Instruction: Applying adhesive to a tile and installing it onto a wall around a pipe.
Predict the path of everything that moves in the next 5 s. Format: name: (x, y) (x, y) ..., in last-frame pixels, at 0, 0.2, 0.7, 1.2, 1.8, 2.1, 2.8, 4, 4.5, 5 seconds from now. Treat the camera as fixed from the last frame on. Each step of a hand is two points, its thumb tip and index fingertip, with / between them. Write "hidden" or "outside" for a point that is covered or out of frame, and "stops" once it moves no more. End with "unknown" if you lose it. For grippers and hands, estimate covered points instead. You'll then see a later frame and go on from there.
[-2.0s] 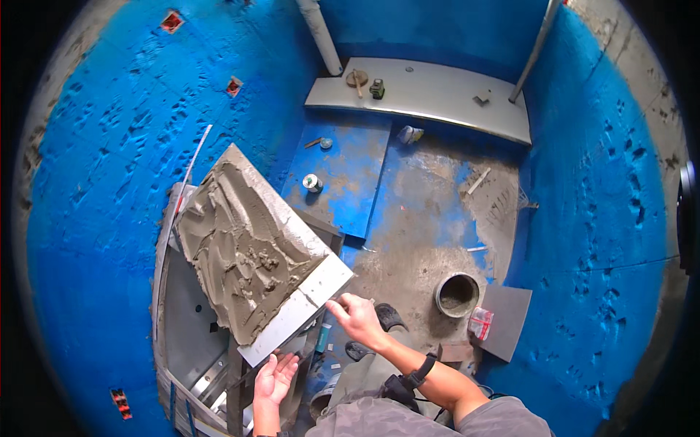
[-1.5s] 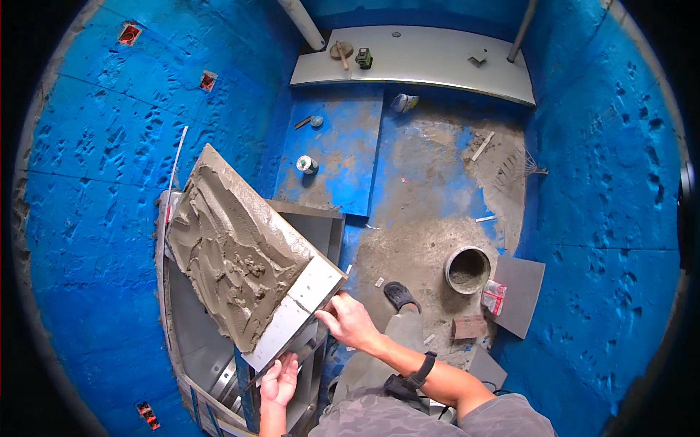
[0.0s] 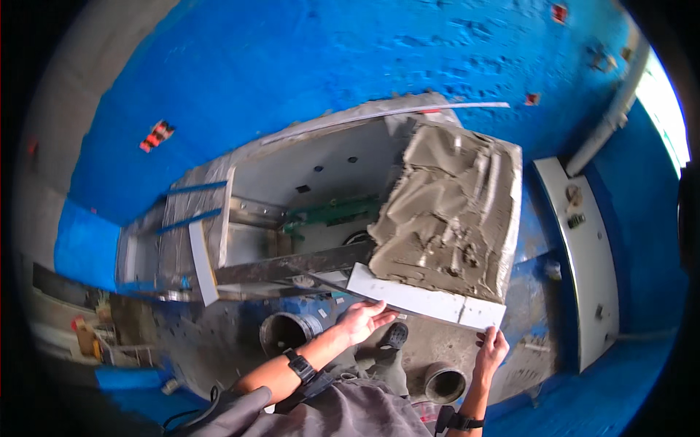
large white tile with mortar and metal trim: (443, 219) (442, 219) (451, 228) (465, 230) (478, 217) (463, 222) (447, 218) stops
left hand: (381, 301)/(389, 301) (383, 299)/(391, 299) (359, 305)/(360, 297) (360, 313)/(366, 303) (352, 352)/(361, 343) (354, 302)/(370, 306) (369, 305)/(380, 307) (381, 238)/(386, 242) (433, 116)/(425, 115) (430, 117)/(417, 124)
right hand: (494, 327)/(485, 331) (498, 326)/(489, 329) (509, 335)/(502, 335) (518, 335)/(511, 333) (522, 334)/(515, 333) (514, 337)/(506, 334) (467, 327)/(455, 326) (438, 334)/(432, 329) (432, 329)/(433, 321) (430, 324)/(440, 319)

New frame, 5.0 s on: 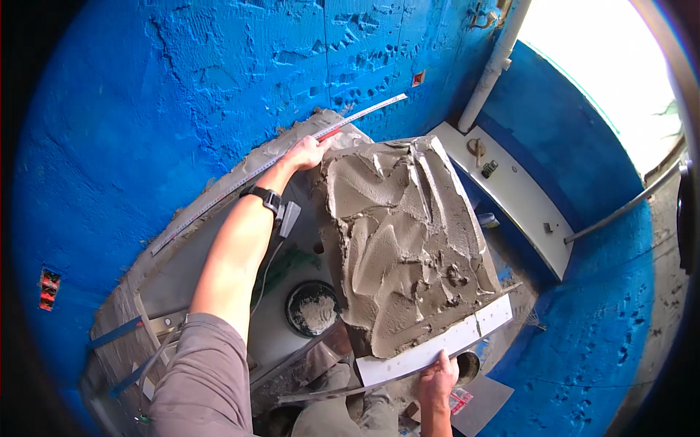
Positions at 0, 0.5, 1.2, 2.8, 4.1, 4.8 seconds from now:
large white tile with mortar and metal trim: (410, 249) (397, 255) (392, 266) (394, 263) (573, 269) (568, 238)
left hand: (330, 142)/(315, 155) (301, 167)/(288, 183) (265, 225)/(253, 242) (295, 176)/(316, 192) (574, 184)/(573, 200) (599, 186)/(598, 196)
right hand: (444, 352)/(447, 341) (458, 340)/(456, 337) (470, 310)/(470, 305) (474, 316)/(467, 314) (569, 357)/(565, 349) (538, 309)/(529, 305)

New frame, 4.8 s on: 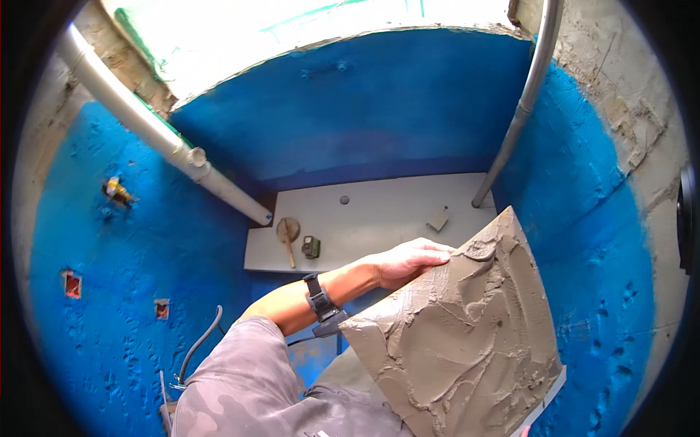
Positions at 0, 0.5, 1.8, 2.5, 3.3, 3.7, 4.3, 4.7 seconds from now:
large white tile with mortar and metal trim: (465, 333) (437, 296) (444, 280) (447, 281) (467, 270) (474, 268) (485, 264) (491, 266)
left hand: (447, 259)/(462, 257) (428, 220)/(435, 229) (446, 219)/(448, 226) (445, 223)/(448, 226) (456, 201)/(458, 206) (456, 192)/(459, 202) (464, 190)/(456, 184) (473, 185)/(461, 178)
right hand: (497, 395)/(485, 392) (487, 398)/(479, 394) (482, 377)/(471, 380) (490, 365)/(479, 371) (499, 361)/(490, 367) (500, 341)/(490, 348) (505, 334)/(499, 339) (516, 355)/(502, 351)

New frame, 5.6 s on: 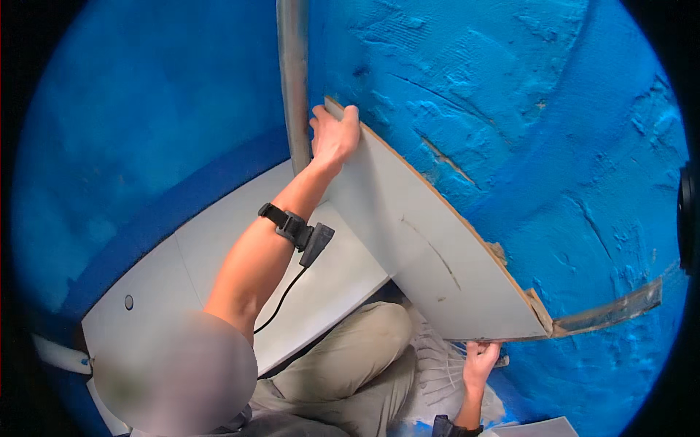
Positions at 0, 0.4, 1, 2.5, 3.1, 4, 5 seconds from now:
large white tile with mortar and metal trim: (427, 240) (423, 239) (421, 234) (398, 198) (387, 188) (381, 188) (380, 192)
left hand: (352, 110)/(321, 110) (346, 110)/(319, 111) (354, 108)/(317, 101) (322, 145)/(315, 127) (317, 128)/(305, 128) (303, 125)/(300, 131) (302, 133)/(306, 134)
right hand: (481, 338)/(488, 327) (466, 325)/(485, 314) (472, 329)/(491, 315) (457, 295)/(473, 286) (450, 282)/(463, 277) (434, 264)/(447, 259) (432, 264)/(444, 258)

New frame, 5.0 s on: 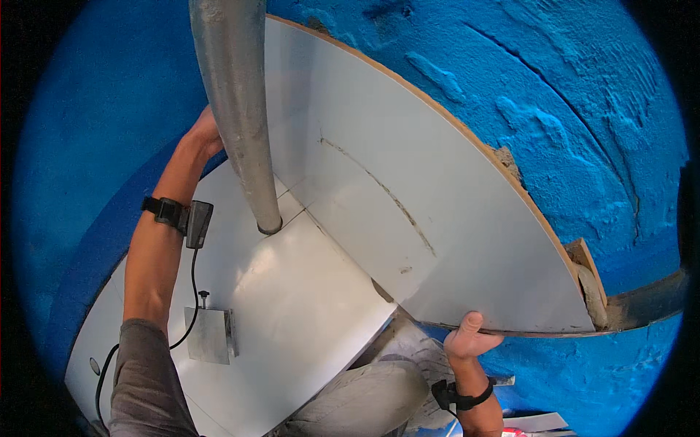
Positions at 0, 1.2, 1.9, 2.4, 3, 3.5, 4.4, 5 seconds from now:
large white tile with mortar and metal trim: (388, 197) (394, 177) (395, 176) (387, 187) (389, 188) (392, 194) (480, 285) (467, 278)
left hand: (252, 99)/(259, 99) (409, 316)/(419, 308) (384, 312)/(388, 301) (357, 313)/(349, 314) (354, 272)/(317, 226) (348, 264)/(310, 211) (566, 251)/(569, 199) (565, 276)/(564, 225)
right hand: (471, 313)/(482, 293) (476, 297)/(496, 272) (477, 301)/(495, 275) (469, 304)/(478, 284) (462, 293)/(478, 274) (458, 300)/(461, 286) (425, 338)/(438, 293) (416, 311)/(418, 292)

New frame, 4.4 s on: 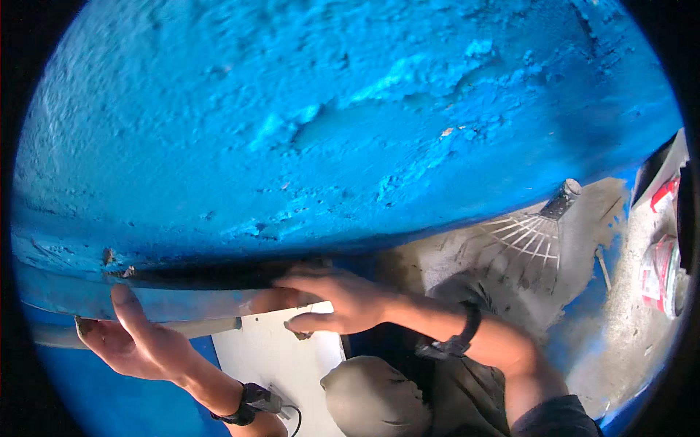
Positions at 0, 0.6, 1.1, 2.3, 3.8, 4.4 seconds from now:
large white tile with mortar and metal trim: (219, 286) (203, 300) (198, 312) (185, 327) (187, 303) (171, 288)
left hand: (110, 287)/(91, 285) (109, 325)/(96, 320) (120, 352)/(95, 346) (135, 402)/(112, 385) (136, 341)/(90, 332) (153, 266)/(94, 262)
right hand: (294, 334)/(279, 280) (324, 287)/(320, 264) (303, 279)/(306, 281) (291, 305)/(275, 290) (315, 304)/(310, 278) (312, 287)/(319, 260)

